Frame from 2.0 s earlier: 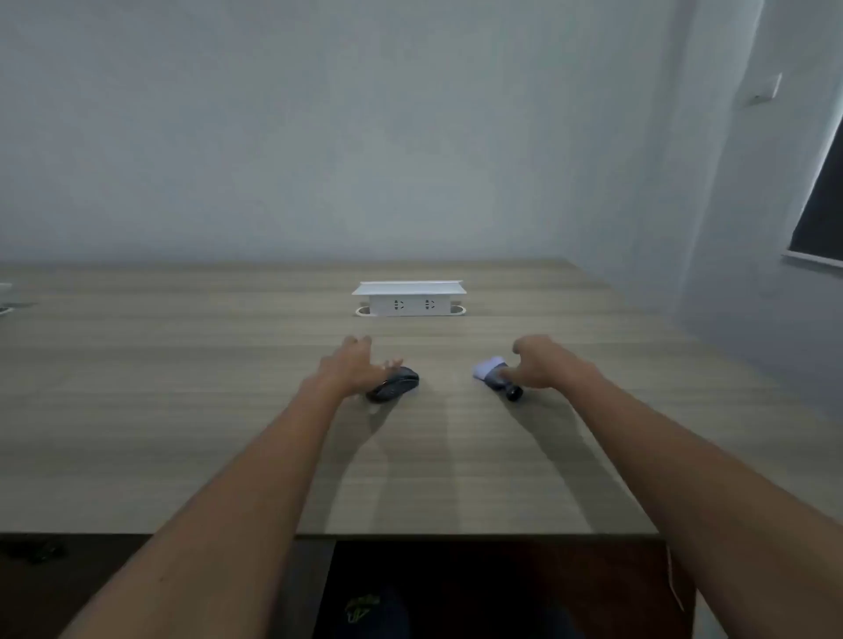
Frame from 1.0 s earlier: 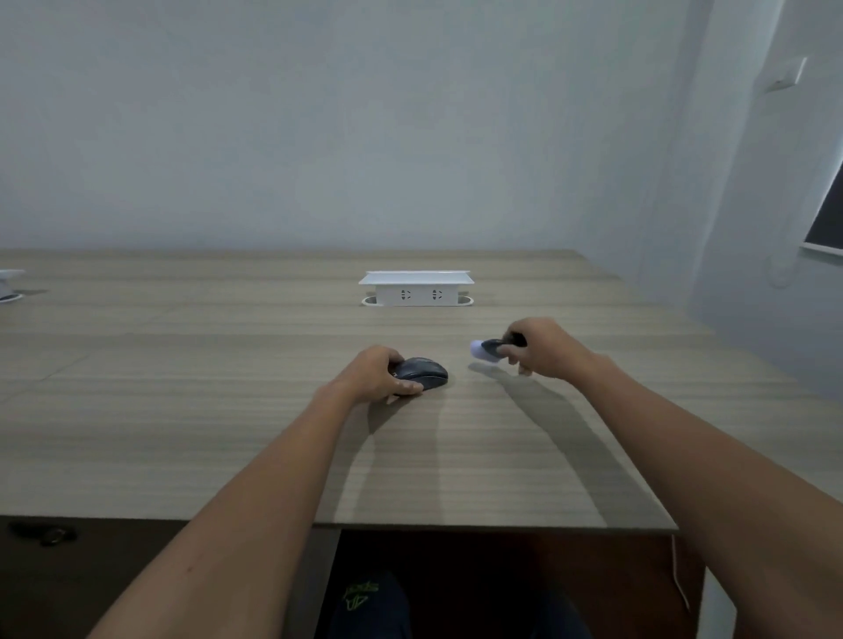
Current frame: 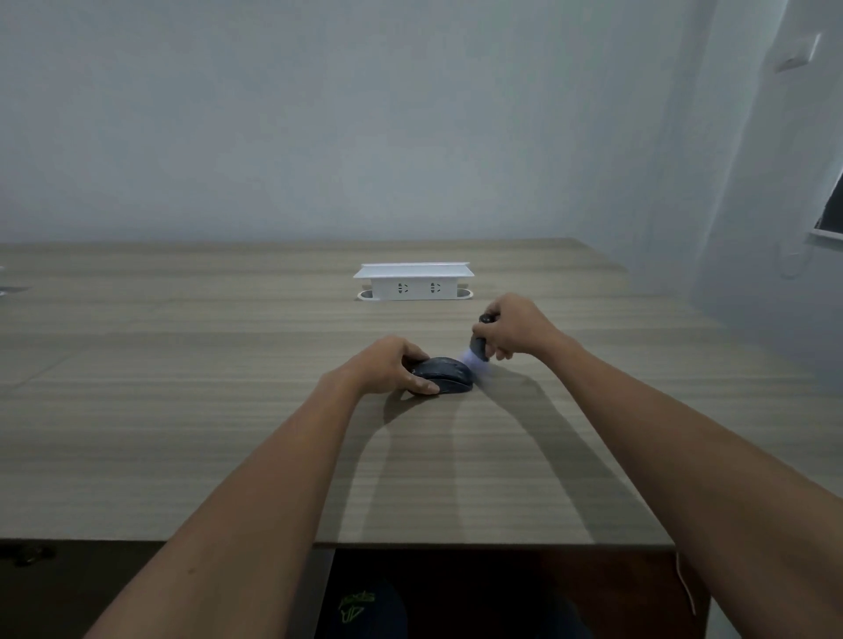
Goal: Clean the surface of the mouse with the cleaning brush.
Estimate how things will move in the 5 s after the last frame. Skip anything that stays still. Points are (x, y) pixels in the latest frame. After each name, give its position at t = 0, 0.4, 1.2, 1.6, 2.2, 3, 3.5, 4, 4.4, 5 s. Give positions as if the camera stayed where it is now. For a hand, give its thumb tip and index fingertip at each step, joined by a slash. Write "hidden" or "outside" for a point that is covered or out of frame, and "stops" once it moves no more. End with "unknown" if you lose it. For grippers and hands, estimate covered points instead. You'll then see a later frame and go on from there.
dark-handled cleaning brush with pale bristles: (479, 344) (463, 341) (468, 336) (476, 350) (486, 352) (491, 354) (490, 358) (474, 355) (482, 345) (458, 333)
right hand: (486, 330)/(487, 344) (472, 330)/(476, 341) (478, 329)/(481, 341) (481, 339)/(486, 353) (487, 341)/(491, 355) (493, 346)/(496, 359) (491, 347)/(494, 359) (482, 345)/(485, 357) (486, 337)/(487, 351) (468, 328)/(468, 340)

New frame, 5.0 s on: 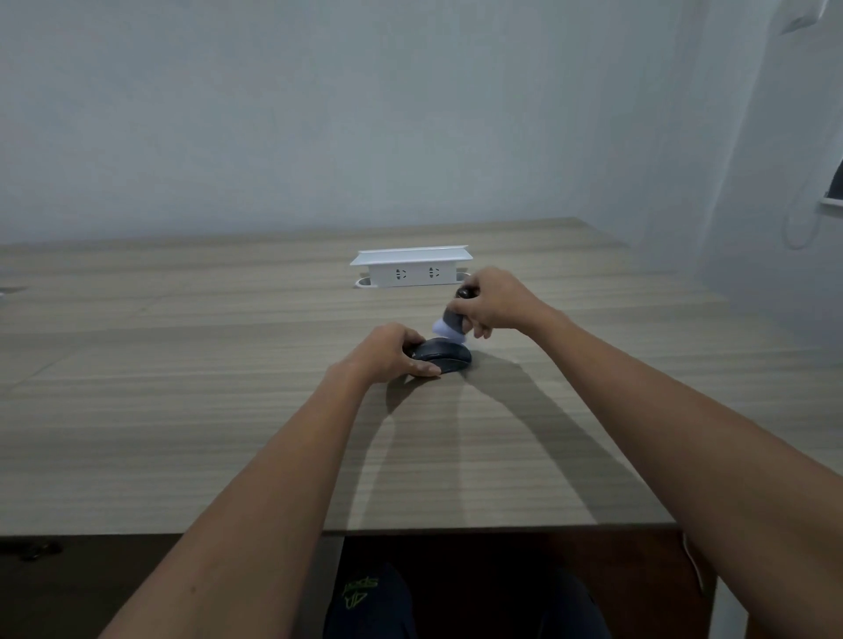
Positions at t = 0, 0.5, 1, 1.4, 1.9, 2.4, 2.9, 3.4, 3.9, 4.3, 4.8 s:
dark-handled cleaning brush with pale bristles: (456, 316) (480, 325) (478, 328) (454, 325) (476, 325) (476, 335) (476, 341) (473, 337) (479, 343) (462, 345) (477, 336)
left hand: (439, 371)/(427, 360) (440, 371)/(427, 359) (441, 370)/(426, 358) (440, 368)/(425, 357) (441, 370)/(426, 357) (433, 347)/(424, 355) (434, 347)/(423, 358) (436, 347)/(424, 357) (431, 339)/(425, 354) stops
right hand: (466, 311)/(466, 324) (486, 319)/(485, 335) (479, 320)/(478, 334) (462, 319)/(466, 330) (482, 318)/(481, 334) (482, 328)/(484, 339) (482, 334)/(486, 341) (475, 328)/(480, 335) (476, 335)/(481, 342) (463, 332)/(469, 343) (474, 324)/(480, 333)

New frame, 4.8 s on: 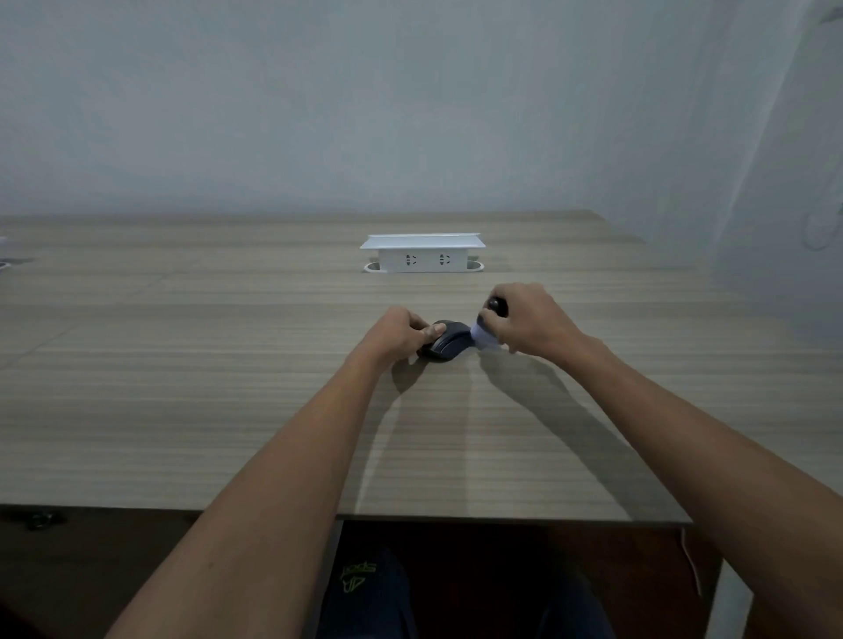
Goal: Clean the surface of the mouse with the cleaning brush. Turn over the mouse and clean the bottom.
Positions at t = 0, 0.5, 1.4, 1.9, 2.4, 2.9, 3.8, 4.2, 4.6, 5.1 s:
black computer mouse: (447, 341) (442, 341) (441, 342) (443, 342) (444, 341) (440, 342) (452, 343) (457, 343) (461, 343) (463, 349)
dark-handled cleaning brush with pale bristles: (490, 324) (481, 329) (478, 336) (482, 324) (490, 325) (477, 334) (493, 317) (502, 310) (506, 309) (488, 301)
left hand: (443, 325)/(434, 342) (441, 325)/(433, 340) (442, 325)/(435, 341) (441, 324)/(433, 340) (440, 323)/(431, 341) (439, 324)/(430, 341) (444, 302)/(435, 339) (432, 345)/(444, 304) (440, 361)/(466, 321) (451, 361)/(452, 337)
right hand: (488, 312)/(493, 322) (484, 318)/(486, 328) (484, 323)/(489, 338) (487, 313)/(490, 324) (495, 313)/(503, 325) (485, 321)/(489, 335) (501, 307)/(502, 321) (513, 303)/(511, 314) (519, 295)/(517, 310) (497, 289)/(496, 303)

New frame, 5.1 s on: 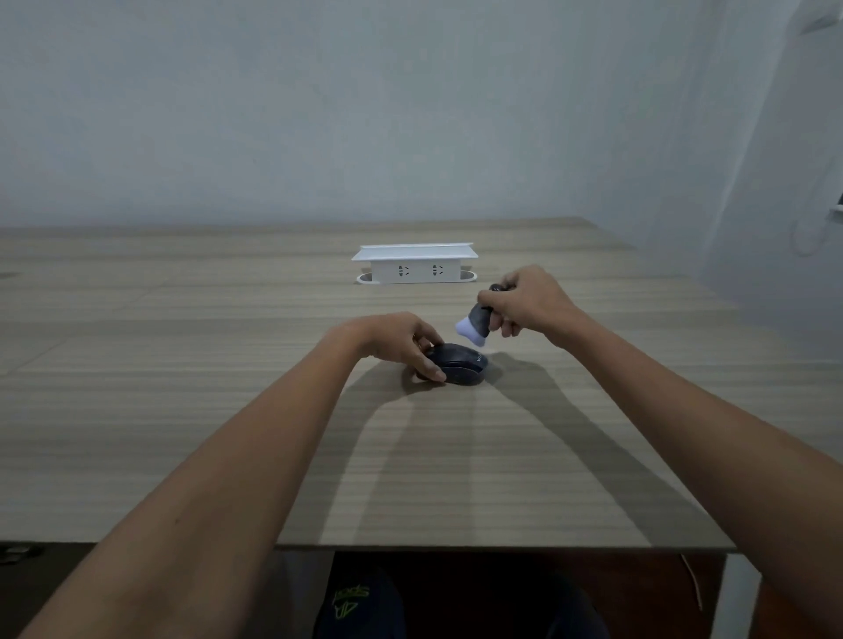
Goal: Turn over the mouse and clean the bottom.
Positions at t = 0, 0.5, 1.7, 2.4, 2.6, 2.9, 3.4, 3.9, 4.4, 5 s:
dark-handled cleaning brush with pale bristles: (481, 316) (470, 326) (487, 325) (480, 332) (512, 335) (510, 338) (472, 321) (489, 317) (502, 333) (510, 341)
left hand: (445, 377)/(445, 351) (447, 377)/(443, 360) (456, 377)/(445, 364) (459, 379)/(442, 364) (458, 378)/(442, 364) (458, 379)/(440, 364) (459, 381)/(437, 365) (458, 380)/(441, 359) (458, 379)/(438, 362) (452, 345)/(458, 340)
right hand: (490, 303)/(489, 317) (478, 310)/(479, 324) (493, 319)/(497, 327) (486, 325)/(490, 333) (509, 324)/(509, 334) (510, 322)/(508, 338) (478, 307)/(478, 323) (493, 308)/(494, 325) (508, 325)/(505, 336) (514, 330)/(513, 337)

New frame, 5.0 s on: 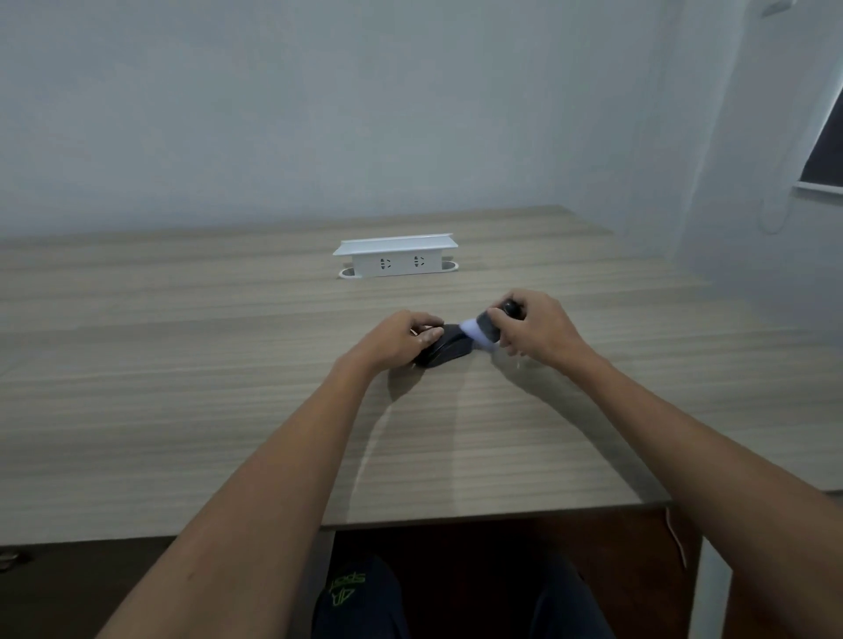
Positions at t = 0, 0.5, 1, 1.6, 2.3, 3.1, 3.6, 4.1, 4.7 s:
dark-handled cleaning brush with pale bristles: (491, 324) (474, 334) (487, 325) (485, 323) (476, 316) (476, 329) (480, 319) (496, 314) (489, 322)
left hand: (436, 332)/(441, 327) (435, 330)/(440, 327) (436, 328)/(440, 327) (436, 326)/(440, 325) (435, 326)/(439, 324) (435, 327)/(439, 326) (435, 325)/(440, 324) (453, 361)/(428, 317) (422, 359)/(431, 310)
right hand: (494, 313)/(493, 320) (482, 323)/(480, 328) (486, 317)/(484, 322) (482, 318)/(477, 319) (472, 309)/(471, 311) (478, 320)/(478, 325) (484, 310)/(484, 315) (499, 304)/(496, 314) (490, 308)/(495, 320)

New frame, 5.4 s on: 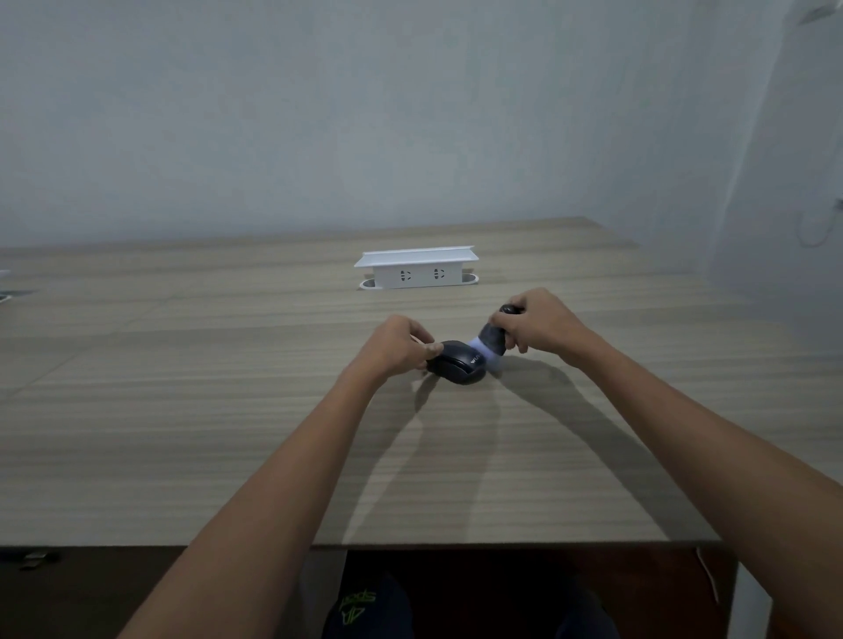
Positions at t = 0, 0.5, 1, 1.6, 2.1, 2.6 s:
dark-handled cleaning brush with pale bristles: (495, 335) (480, 332) (475, 342) (485, 351) (475, 351) (495, 339)
right hand: (502, 321)/(502, 336) (482, 314)/(492, 333) (474, 331)/(474, 338) (489, 339)/(489, 343) (480, 339)/(482, 344) (494, 328)/(496, 332)

